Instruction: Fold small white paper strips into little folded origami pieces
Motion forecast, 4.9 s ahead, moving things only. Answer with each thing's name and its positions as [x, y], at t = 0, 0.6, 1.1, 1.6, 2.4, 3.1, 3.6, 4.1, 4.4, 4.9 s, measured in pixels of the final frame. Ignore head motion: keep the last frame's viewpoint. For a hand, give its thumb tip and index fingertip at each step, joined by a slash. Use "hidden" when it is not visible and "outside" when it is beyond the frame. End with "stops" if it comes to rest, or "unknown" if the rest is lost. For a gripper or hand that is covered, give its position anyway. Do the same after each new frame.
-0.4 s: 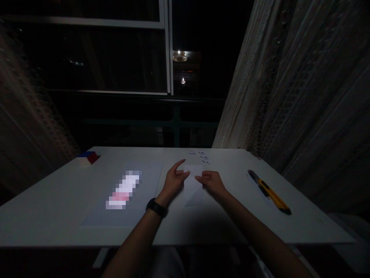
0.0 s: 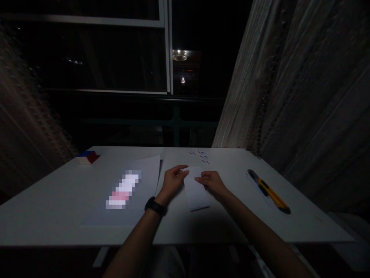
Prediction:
folded white paper: [196, 188] [195, 184] [193, 176] [193, 181] [198, 183] [199, 194] [198, 199] stops
left hand: [189, 172]/[188, 167] [186, 172]/[185, 172] [190, 170]/[190, 173] [188, 170]/[187, 167] [188, 171]/[188, 166] [188, 177]/[186, 181] [195, 189]/[195, 179] [200, 194]/[200, 180] [200, 194]/[199, 180] [197, 192]/[202, 180]
right hand: [196, 179]/[200, 182] [199, 177]/[197, 171] [198, 175]/[198, 170] [197, 187]/[194, 184] [200, 172]/[198, 175] [196, 189]/[198, 188] [201, 193]/[196, 189] [214, 198]/[208, 194] [200, 185]/[201, 185] [200, 192]/[201, 190]

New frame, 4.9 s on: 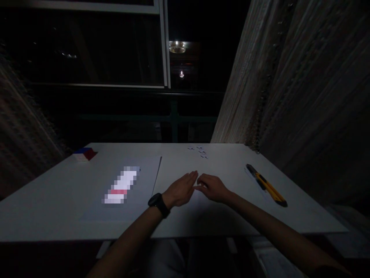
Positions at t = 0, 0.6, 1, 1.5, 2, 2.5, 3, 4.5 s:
folded white paper: [197, 197] [193, 195] [193, 196] [192, 201] [190, 203] [190, 206] [191, 207] [190, 203]
left hand: [195, 188]/[199, 176] [190, 189]/[192, 179] [195, 188]/[200, 178] [196, 189]/[200, 178] [199, 196]/[200, 178] [199, 196]/[201, 179] [200, 196]/[202, 179] [200, 192]/[199, 177]
right hand: [197, 187]/[198, 186] [200, 179]/[202, 180] [202, 181]/[202, 182] [199, 194]/[199, 194] [199, 204]/[195, 202] [198, 201]/[198, 201] [199, 211]/[199, 211] [202, 219]/[204, 221]

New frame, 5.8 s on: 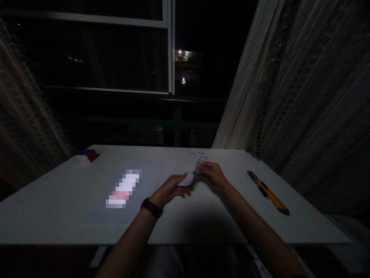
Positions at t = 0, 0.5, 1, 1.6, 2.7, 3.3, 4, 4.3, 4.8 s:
folded white paper: [191, 177] [190, 182] [190, 181] [190, 177] [192, 182] [193, 183] [192, 184] [193, 185] [195, 189]
left hand: [187, 174]/[193, 179] [187, 177]/[189, 171] [190, 178]/[186, 170] [186, 175]/[183, 166] [188, 176]/[186, 172] [188, 176]/[187, 171] [188, 177]/[187, 174] [190, 178]/[187, 175] [190, 183]/[190, 178]
right hand: [199, 167]/[199, 169] [195, 174]/[194, 177] [195, 173]/[196, 169] [189, 180]/[192, 173] [192, 176]/[193, 173] [193, 176]/[192, 173] [194, 176]/[194, 173] [194, 177]/[196, 176] [195, 178]/[195, 177]

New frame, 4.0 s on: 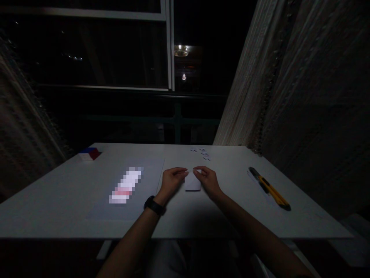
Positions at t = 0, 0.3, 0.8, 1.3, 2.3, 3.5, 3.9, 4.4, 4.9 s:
left hand: [189, 173]/[187, 170] [190, 175]/[188, 171] [191, 179]/[191, 174] [192, 182]/[192, 177] [192, 181]/[192, 176] [190, 175]/[190, 174] [188, 173]/[187, 171] stops
right hand: [194, 173]/[194, 170] [194, 173]/[196, 173] [195, 175]/[196, 173] [194, 176]/[195, 175] [194, 174]/[196, 175] [193, 173]/[195, 173] [195, 171]/[200, 179] [197, 170]/[198, 175] [198, 170]/[199, 175]

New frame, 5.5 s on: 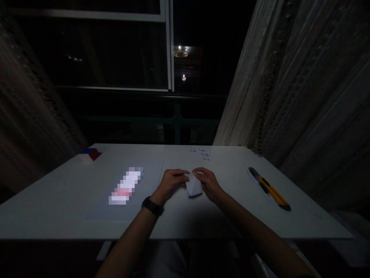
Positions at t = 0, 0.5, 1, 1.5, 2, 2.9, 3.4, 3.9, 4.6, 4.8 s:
left hand: [189, 179]/[189, 174] [189, 178]/[190, 174] [189, 175]/[189, 172] [189, 174]/[188, 172] [189, 174]/[188, 172] [188, 175]/[188, 173] [188, 174]/[187, 173] [187, 173]/[186, 172] stops
right hand: [195, 174]/[194, 172] [195, 175]/[194, 173] [196, 173]/[195, 172] [195, 171]/[195, 172] [195, 172]/[195, 169] [197, 171]/[198, 175] [196, 172]/[199, 177] [194, 172]/[197, 179] stops

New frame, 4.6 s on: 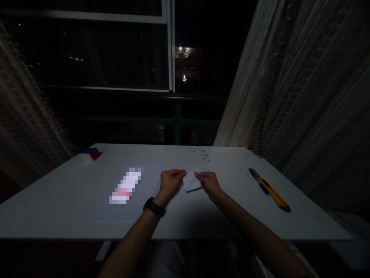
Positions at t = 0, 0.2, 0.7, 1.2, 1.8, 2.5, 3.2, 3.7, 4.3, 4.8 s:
folded white paper: [192, 181] [191, 181] [192, 180] [186, 197] [186, 195] [188, 191] [193, 195] [190, 191] [189, 185] [192, 187]
left hand: [186, 173]/[185, 172] [186, 172]/[184, 171] [185, 172]/[184, 172] [193, 182]/[186, 188] [191, 180]/[185, 186] [190, 176]/[181, 186] [192, 179]/[187, 188] [189, 176]/[184, 184] [186, 172]/[183, 180] [191, 178]/[189, 183]
right hand: [194, 173]/[196, 180] [194, 173]/[195, 180] [195, 173]/[196, 179] [188, 188]/[194, 193] [188, 187]/[197, 194] [192, 180]/[194, 183] [192, 184]/[192, 186] [197, 183]/[196, 185] [195, 175]/[195, 178] [193, 175]/[193, 177]

